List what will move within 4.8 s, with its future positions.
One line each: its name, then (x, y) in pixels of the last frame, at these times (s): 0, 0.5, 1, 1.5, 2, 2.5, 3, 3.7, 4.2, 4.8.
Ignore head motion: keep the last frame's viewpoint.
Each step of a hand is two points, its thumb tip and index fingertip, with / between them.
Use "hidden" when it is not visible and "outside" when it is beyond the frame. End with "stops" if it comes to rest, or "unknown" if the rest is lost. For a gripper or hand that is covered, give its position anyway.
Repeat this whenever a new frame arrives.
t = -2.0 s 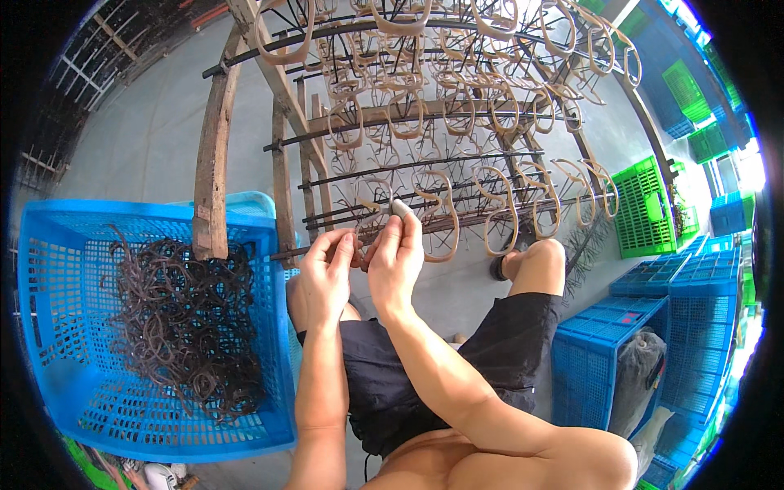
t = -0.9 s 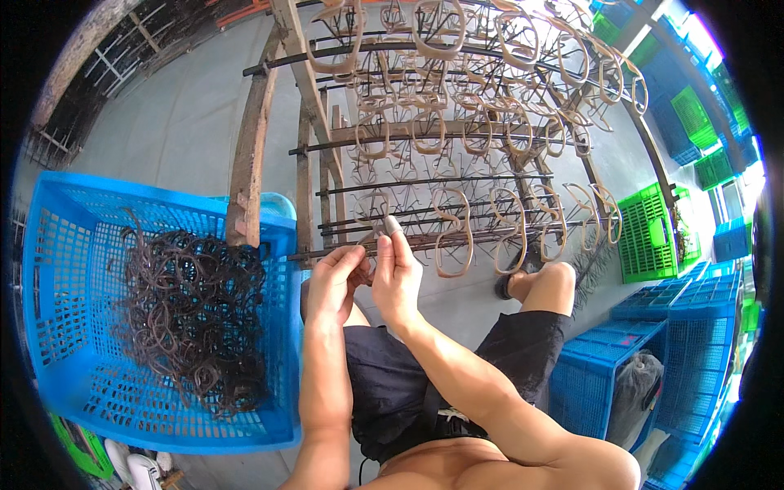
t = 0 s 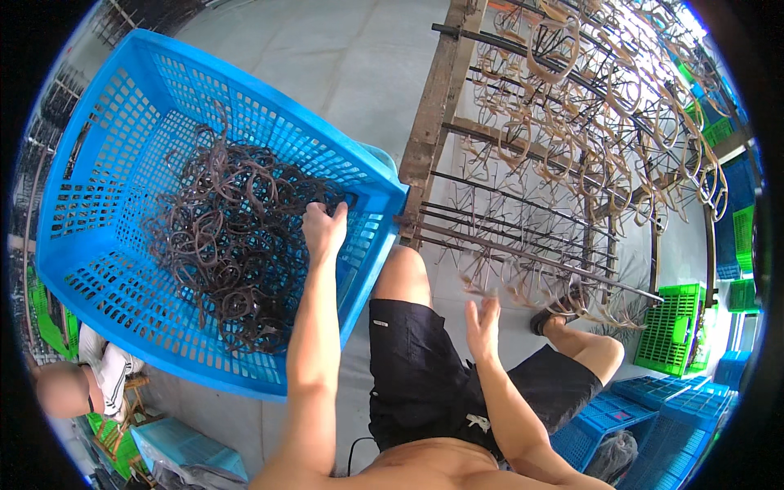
translucent brown eyeglass frame: hidden hidden (295, 228) (283, 227) (263, 261) (534, 354) (647, 289) (642, 285) (641, 287) (654, 295)
translucent brown eyeglass frame: hidden hidden hidden hidden hidden hidden (534, 341) (523, 348) (564, 351) (610, 324)
left hand: (343, 205)/(320, 208) (330, 184)/(325, 189) (257, 258)/(262, 248) (239, 282)/(253, 271) (222, 290)/(233, 285) (454, 325)/(458, 327) (511, 355)/(508, 351) (497, 353)/(505, 334) (528, 352)/(533, 341) (566, 361)/(573, 350)
right hand: (474, 305)/(491, 292) (472, 332)/(478, 319) (411, 302)/(410, 289) (310, 253)/(310, 213) (332, 248)/(339, 211) (567, 356)/(558, 343) (655, 299)/(652, 297) (650, 295)/(646, 287) (651, 295)/(646, 290) (608, 353)/(610, 325)

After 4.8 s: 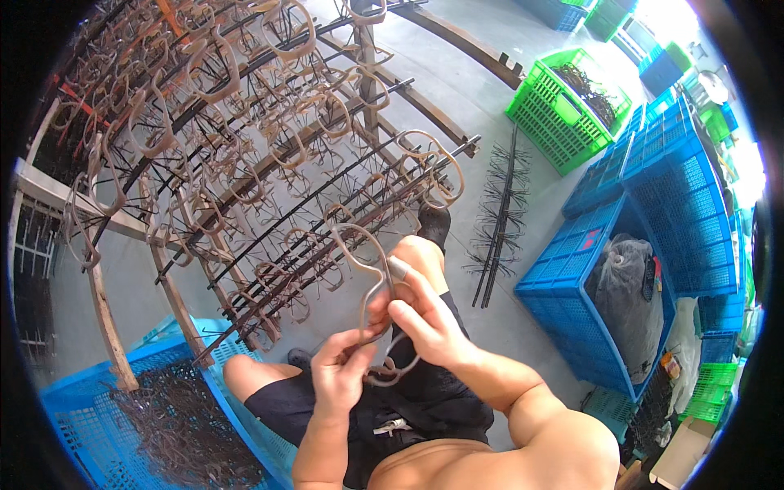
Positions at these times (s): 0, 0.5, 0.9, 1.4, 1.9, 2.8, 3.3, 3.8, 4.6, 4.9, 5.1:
translucent brown eyeglass frame: (374, 276) (393, 193) (389, 189) (386, 187) (387, 195) stops
translucent brown eyeglass frame: (390, 361) (370, 352) (367, 348) (342, 329) (341, 338) (355, 219) (343, 223) (345, 224) (337, 220) (328, 238) (328, 238)
translucent brown eyeglass frame: hidden hidden hidden hidden hidden hidden hidden hidden (174, 394) (200, 419) (235, 419)
left hand: (371, 349)/(366, 335) (356, 349)/(355, 345) (334, 357)/(324, 354) (318, 354)/(312, 338) (299, 366)/(309, 351) (192, 392)/(187, 401) (201, 398)/(193, 396) (198, 396)/(189, 392) (180, 417)/(180, 409) (196, 445)/(201, 431) (223, 439)/(227, 426)
right hand: (396, 307)/(385, 268) (418, 190)/(409, 190) (409, 190)/(399, 186) (395, 195)/(391, 186) (357, 267)/(358, 233) (382, 227)/(379, 214) (374, 219)/(364, 224) (373, 223)/(364, 226) (356, 221)/(354, 208) (333, 268)/(343, 241) (260, 361)/(255, 375)

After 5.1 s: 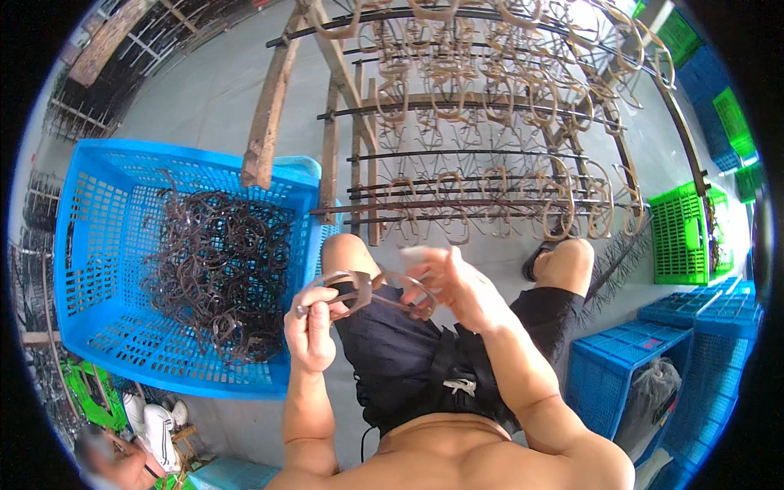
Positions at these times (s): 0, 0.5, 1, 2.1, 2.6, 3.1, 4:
translucent brown eyeglass frame: (368, 290) (435, 298) (463, 307) (497, 187) (492, 187) (505, 193) (505, 193)
translucent brown eyeglass frame: hidden hidden hidden (408, 261) (416, 260) (451, 283) (454, 196)
left hand: (317, 304)/(331, 293) (416, 301)/(402, 279) (431, 317)/(424, 285) (415, 277)/(407, 268) (417, 279)/(414, 269) (436, 298)/(433, 288) (283, 260)/(267, 258)
right hand: (449, 249)/(409, 259) (454, 275)/(425, 297) (463, 290)/(455, 307) (509, 196)/(511, 182) (503, 195)/(511, 182) (494, 237)/(520, 209) (466, 212)/(473, 196)

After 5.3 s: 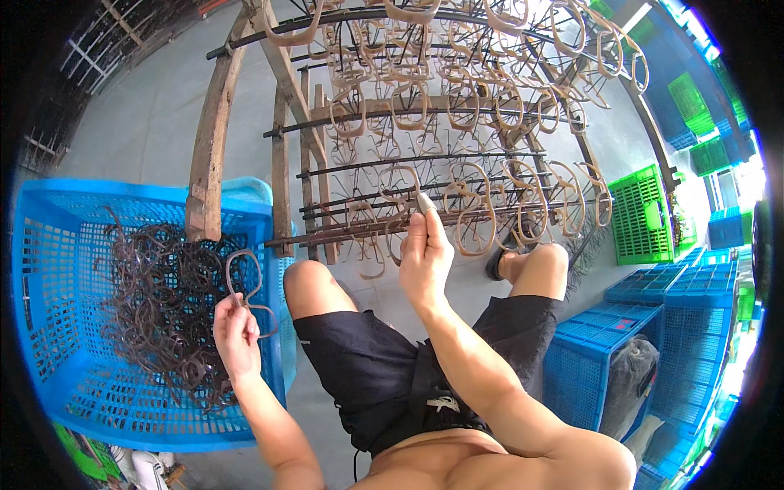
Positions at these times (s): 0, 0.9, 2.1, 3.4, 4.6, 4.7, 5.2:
dark metal rod with wire clips: (447, 217) (447, 217) (447, 217) (447, 217) (455, 205) (452, 198) outside
translucent brown eyeglass frame: (249, 294) (360, 227) (348, 226) (343, 222) hidden hidden hidden
left hand: (237, 306)/(241, 296) (308, 243)/(313, 232) (327, 241)/(321, 230) (324, 236)/(330, 243) (292, 235)/(283, 222) (277, 240)/(267, 234) unknown
right hand: (414, 218)/(420, 200) (377, 237)/(380, 218) (363, 232)/(365, 213) (346, 237)/(361, 211) (591, 199)/(595, 188) (596, 198)/(600, 188) (739, 187)/(746, 175)

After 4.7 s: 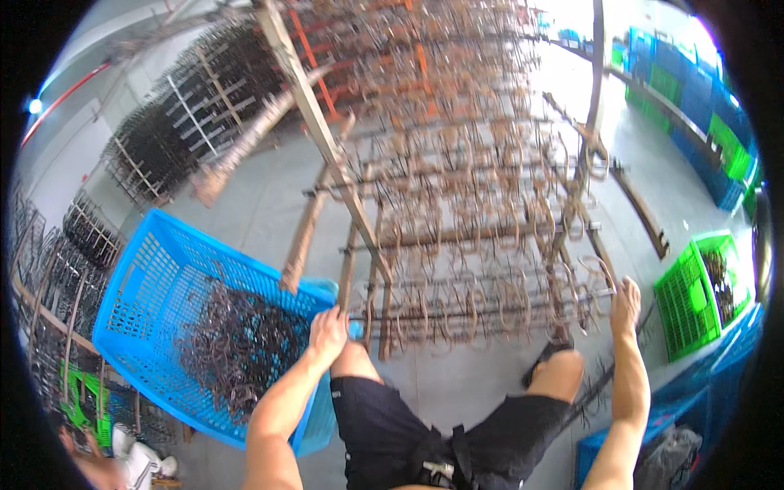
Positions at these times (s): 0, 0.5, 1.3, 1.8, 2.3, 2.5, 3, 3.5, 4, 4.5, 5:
dark metal rod with wire clips: (484, 311) (501, 102) (457, 89) (476, 164) stops
dark metal rod with wire clips: hidden outside outside outside (658, 193) (534, 307) (484, 316) (498, 331) (494, 325) stops
left hand: (342, 321)/(336, 316) (257, 121)/(259, 113) (231, 59)/(234, 62) outside (438, 138)/(469, 144) (407, 297)/(414, 303) (380, 324)/(386, 330) (273, 312)/(262, 326) (281, 319)/(285, 324) (312, 312)/(297, 319) (279, 335)/(275, 328)
right hand: (619, 295)/(623, 284) (734, 200)/(736, 178) (625, 86)/(624, 72) unknown

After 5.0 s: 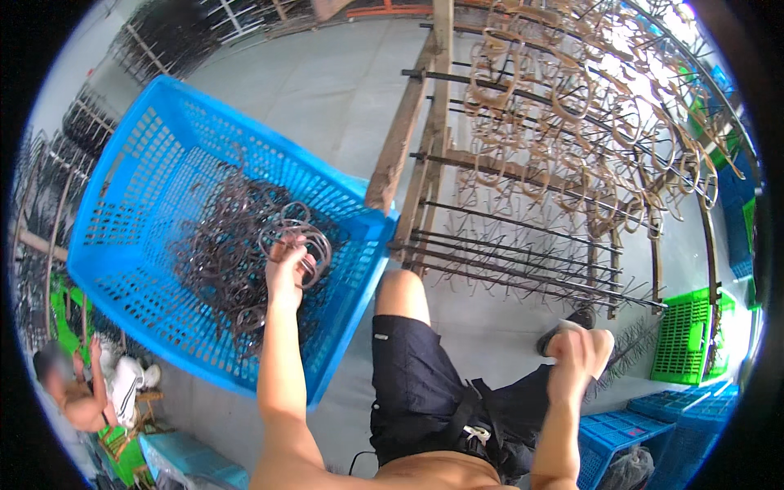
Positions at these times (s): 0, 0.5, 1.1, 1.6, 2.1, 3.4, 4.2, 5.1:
translucent brown eyeglass frame: (298, 249) (408, 318) (597, 349) (662, 304) (654, 290) stops
translucent brown eyeglass frame: hidden hidden hidden (587, 357) (572, 361) (571, 352) (636, 286) (629, 281)
bunch of brown eyeglass frames: (294, 252) (393, 329) (532, 335) (571, 332) (554, 337) (553, 331) (550, 345) (534, 331)
left hand: (302, 249)/(296, 238) (382, 359)/(393, 318) (526, 372)/(537, 341) (558, 366)/(562, 345) (546, 360)/(546, 345) (546, 352)/(548, 336) (541, 366)/(545, 357) (524, 343)/(527, 336)
right hand: (570, 333)/(564, 326) (439, 323)/(408, 311) (610, 345)/(599, 341) (665, 315)/(662, 310) (662, 295)/(659, 292) (658, 294)/(655, 289) (643, 293)/(637, 289) (637, 289)/(632, 282)

